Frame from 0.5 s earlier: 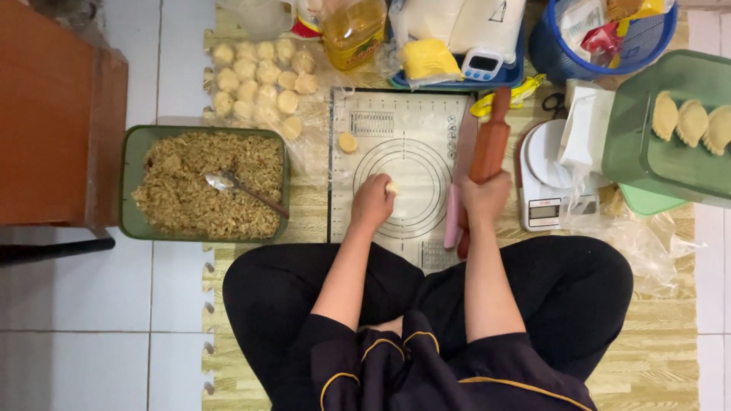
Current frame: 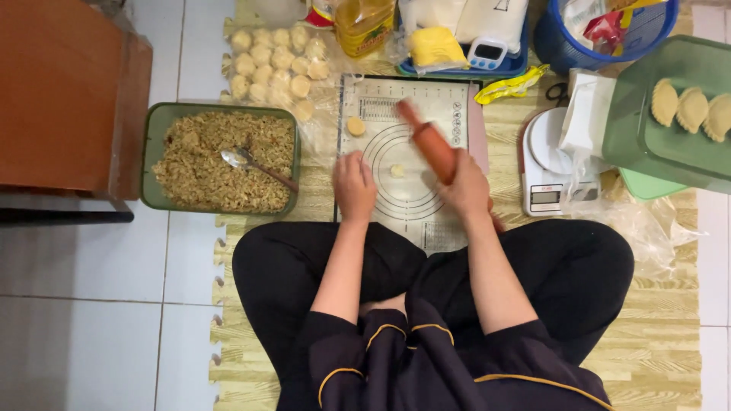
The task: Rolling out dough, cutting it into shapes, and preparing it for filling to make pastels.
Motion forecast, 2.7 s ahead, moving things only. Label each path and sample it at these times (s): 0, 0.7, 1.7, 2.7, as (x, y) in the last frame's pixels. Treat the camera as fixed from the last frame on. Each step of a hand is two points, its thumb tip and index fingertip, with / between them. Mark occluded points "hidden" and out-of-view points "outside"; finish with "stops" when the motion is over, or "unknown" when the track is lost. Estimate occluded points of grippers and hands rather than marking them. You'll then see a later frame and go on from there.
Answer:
wooden rolling pin: (448, 163) (404, 165) (405, 167) (405, 176)
left hand: (364, 163)/(364, 153) (374, 140)/(351, 110) (368, 158)/(348, 138) (379, 163)/(367, 147)
right hand: (439, 185)/(452, 156) (400, 143)/(415, 125) (405, 160)/(418, 134) (404, 166)/(424, 159)

